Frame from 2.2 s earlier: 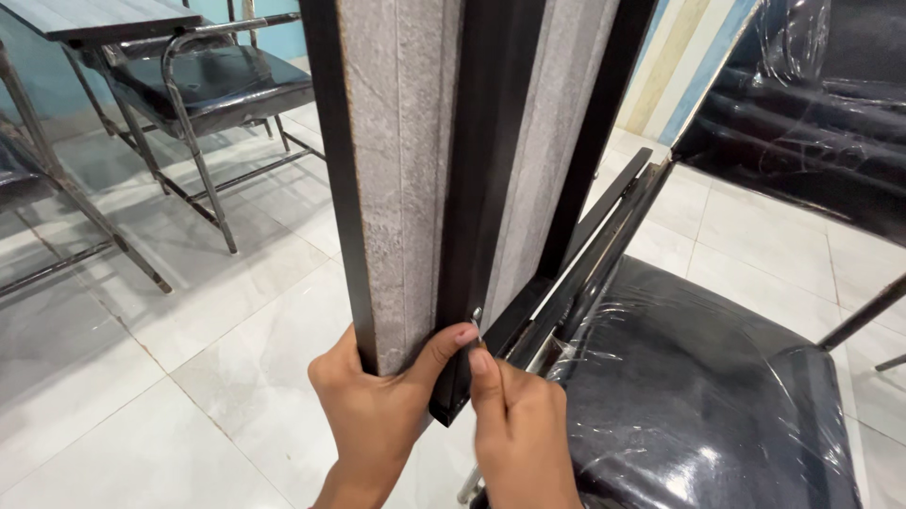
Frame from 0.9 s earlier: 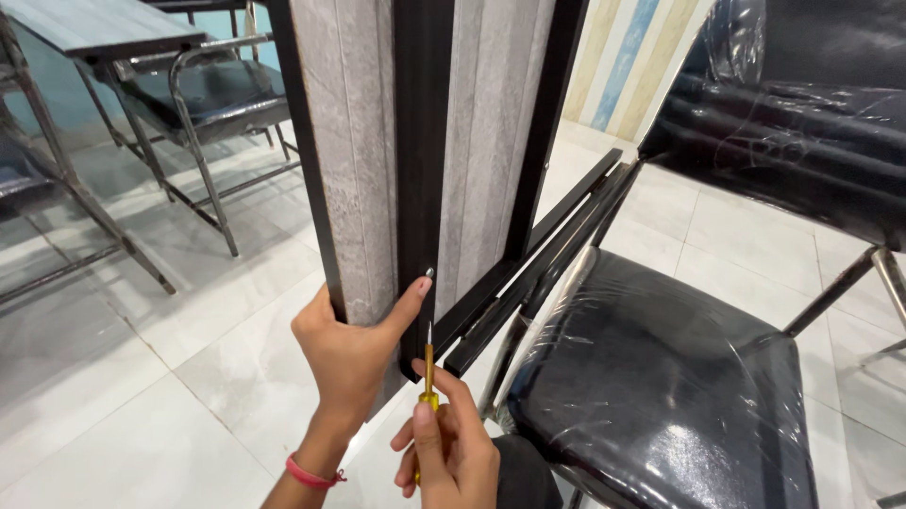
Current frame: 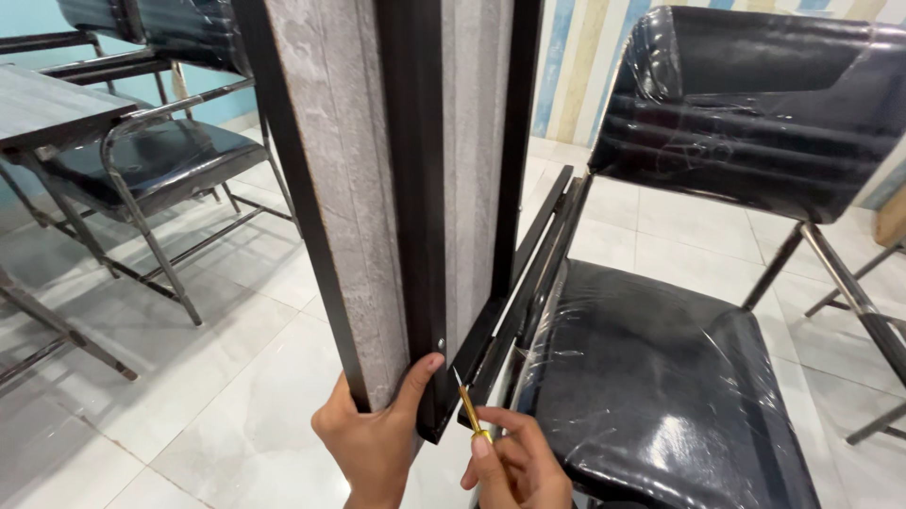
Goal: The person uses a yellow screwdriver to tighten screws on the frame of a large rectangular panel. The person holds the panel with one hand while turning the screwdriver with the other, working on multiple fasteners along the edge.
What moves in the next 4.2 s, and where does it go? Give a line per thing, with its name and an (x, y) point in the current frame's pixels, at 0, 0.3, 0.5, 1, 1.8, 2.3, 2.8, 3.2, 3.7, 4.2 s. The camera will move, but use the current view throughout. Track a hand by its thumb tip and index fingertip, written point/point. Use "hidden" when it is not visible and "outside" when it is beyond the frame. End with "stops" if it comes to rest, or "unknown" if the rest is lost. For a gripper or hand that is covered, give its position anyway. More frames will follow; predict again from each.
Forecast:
yellow screwdriver: (477, 428) (475, 425) (480, 416) (470, 416) (463, 368) (466, 368) (471, 364) (482, 359) (474, 354) (467, 347)
left hand: (433, 357)/(397, 379) (433, 358)/(396, 374) (436, 356)/(399, 369) (435, 357)/(406, 377) (443, 359)/(416, 368) (445, 358)/(419, 365) stops
right hand: (478, 433)/(481, 413) (471, 425)/(480, 408) (485, 414)/(479, 403) (487, 403)/(452, 424) (471, 364)/(469, 405) (466, 364)/(477, 412) (487, 373)/(487, 389) (493, 366)/(500, 377) (487, 364)/(491, 379) (475, 349)/(474, 380)

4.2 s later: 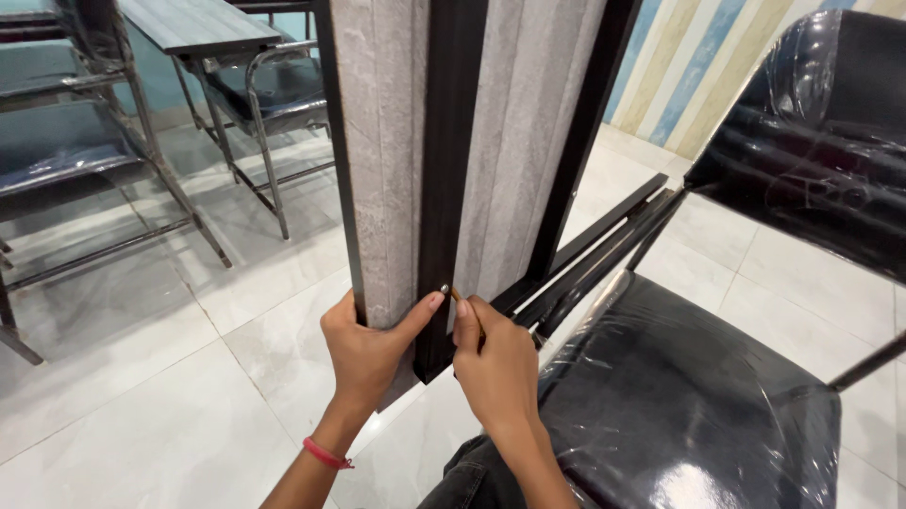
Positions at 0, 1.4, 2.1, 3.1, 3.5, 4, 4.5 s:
yellow screwdriver: (459, 298) (445, 335) (447, 312) (439, 310) (438, 312) (436, 317) (437, 308)
left hand: (433, 294)/(412, 294) (433, 288)/(410, 306) (432, 286)/(404, 305) (428, 288)/(405, 305) (426, 289)/(408, 303) (425, 286)/(405, 301) (414, 282)/(398, 312)
right hand: (464, 301)/(457, 331) (450, 349)/(443, 337) (445, 322)/(439, 341) (444, 320)/(437, 375) (430, 315)/(416, 341) (435, 328)/(414, 357) (441, 315)/(422, 359)

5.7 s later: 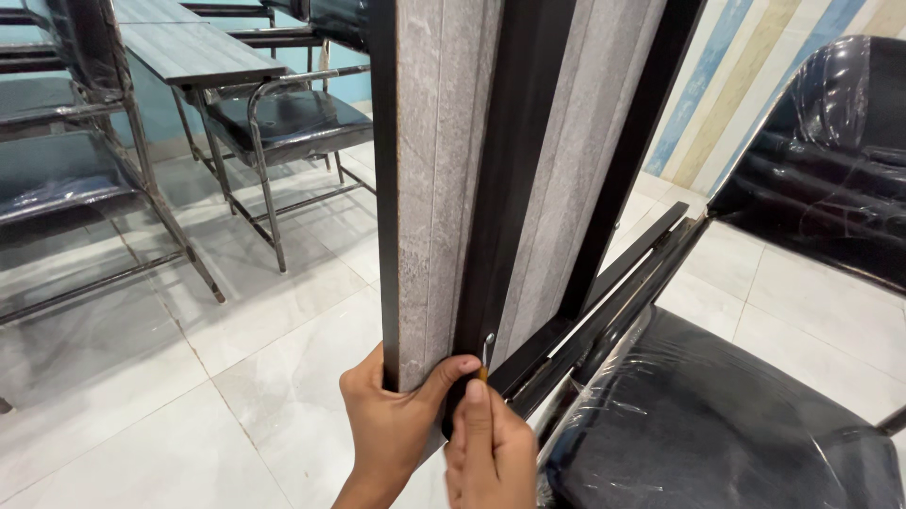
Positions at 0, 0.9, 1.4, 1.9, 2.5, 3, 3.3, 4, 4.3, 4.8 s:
yellow screwdriver: (483, 373) (521, 442) (537, 395) (551, 353) (616, 298) (620, 301) (614, 307) (621, 307) (644, 310) (627, 288)
left hand: (471, 358)/(447, 365) (470, 363)/(445, 353) (448, 356)/(402, 308) (564, 349)/(560, 324) (625, 314)/(614, 306) (638, 306)/(613, 304) (632, 305)/(613, 313) (648, 301)/(620, 315) (663, 314)/(632, 318) (651, 288)/(628, 301)
right hand: (479, 386)/(461, 432) (504, 440)/(516, 432) unknown

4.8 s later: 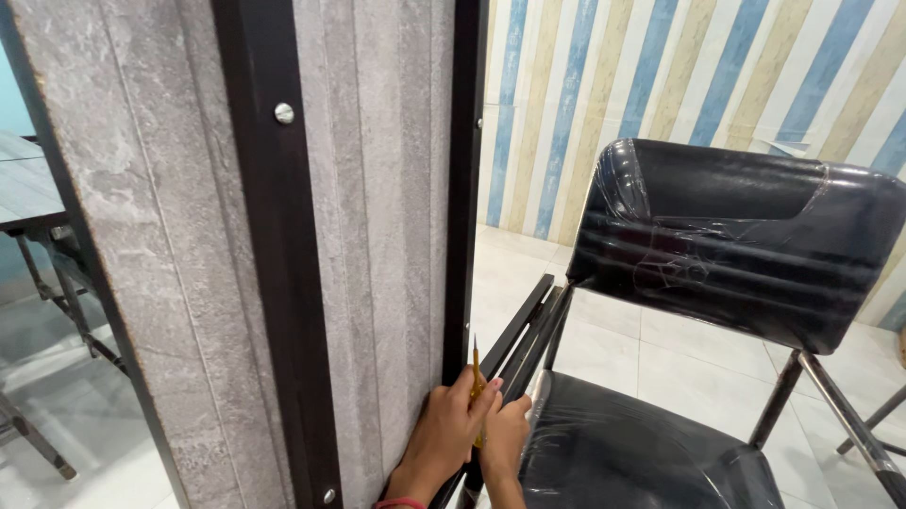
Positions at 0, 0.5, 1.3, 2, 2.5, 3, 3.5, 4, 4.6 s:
yellow screwdriver: (478, 385) (474, 383) (471, 384) (478, 399) (479, 403) (498, 392) (481, 392) (487, 363) (486, 355)
left hand: (497, 382)/(483, 396) (491, 377)/(479, 394) (486, 375)/(483, 387) (489, 376)/(482, 391) (490, 375)/(490, 387) (469, 379)/(466, 358) (451, 378)/(431, 333) stops
right hand: (496, 387)/(520, 403) (498, 391)/(518, 405) (495, 390)/(513, 406) (513, 416)/(507, 410) (482, 430)/(485, 426) (509, 409)/(503, 404) (489, 385)/(471, 408) (488, 370)/(484, 392) (488, 364)/(496, 393)

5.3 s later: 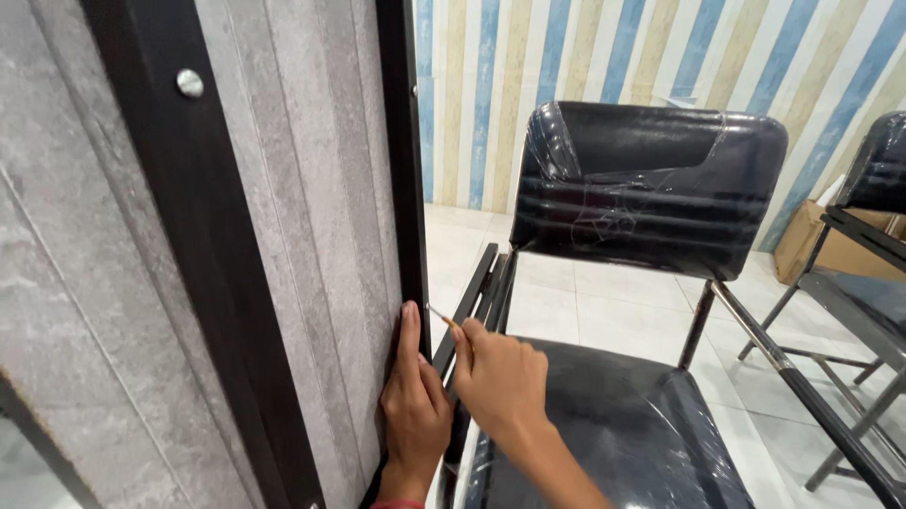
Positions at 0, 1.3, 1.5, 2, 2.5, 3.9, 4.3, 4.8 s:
left hand: (418, 356)/(402, 310) (329, 493)/outside outside outside/(82, 503) outside/(108, 507) (300, 480)/(167, 452) (306, 478)/(171, 454) (306, 480)/(169, 463)
right hand: (454, 328)/(467, 349) (465, 330)/(476, 338) (467, 326)/(477, 339) (459, 323)/(485, 336) (462, 322)/(492, 336) (460, 332)/(475, 351) (456, 337)/(461, 360) (461, 336)/(459, 371)

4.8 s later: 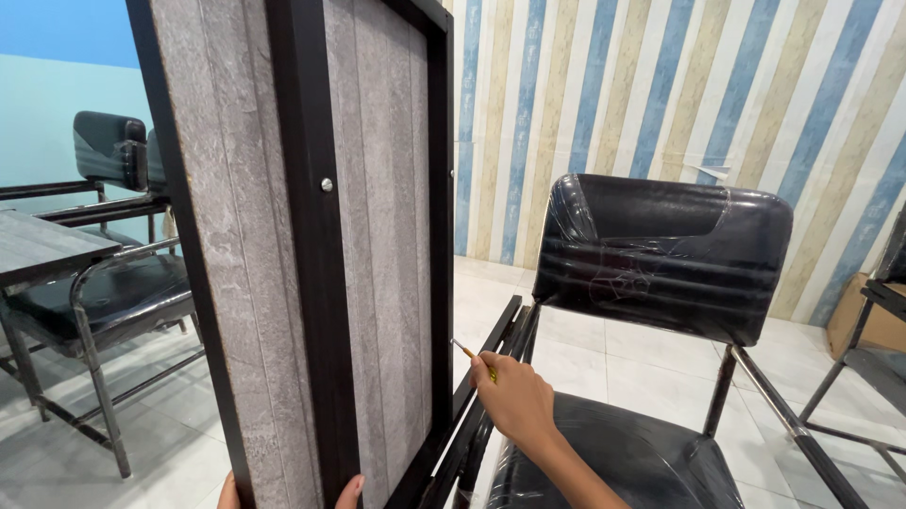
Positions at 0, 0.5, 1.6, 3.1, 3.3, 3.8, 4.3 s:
yellow screwdriver: (481, 363) (484, 369) (474, 349) (420, 489) outside outside outside
left hand: (347, 475)/(249, 444) (348, 479)/(257, 433) (349, 477)/(250, 437) (347, 484)/(248, 469) (347, 481)/(253, 461) (343, 470)/(253, 453) (341, 483)/(326, 471)
right hand: (479, 360)/(476, 390) (478, 362)/(476, 392) (483, 353)/(493, 364) (432, 483)/(442, 487) outside outside outside

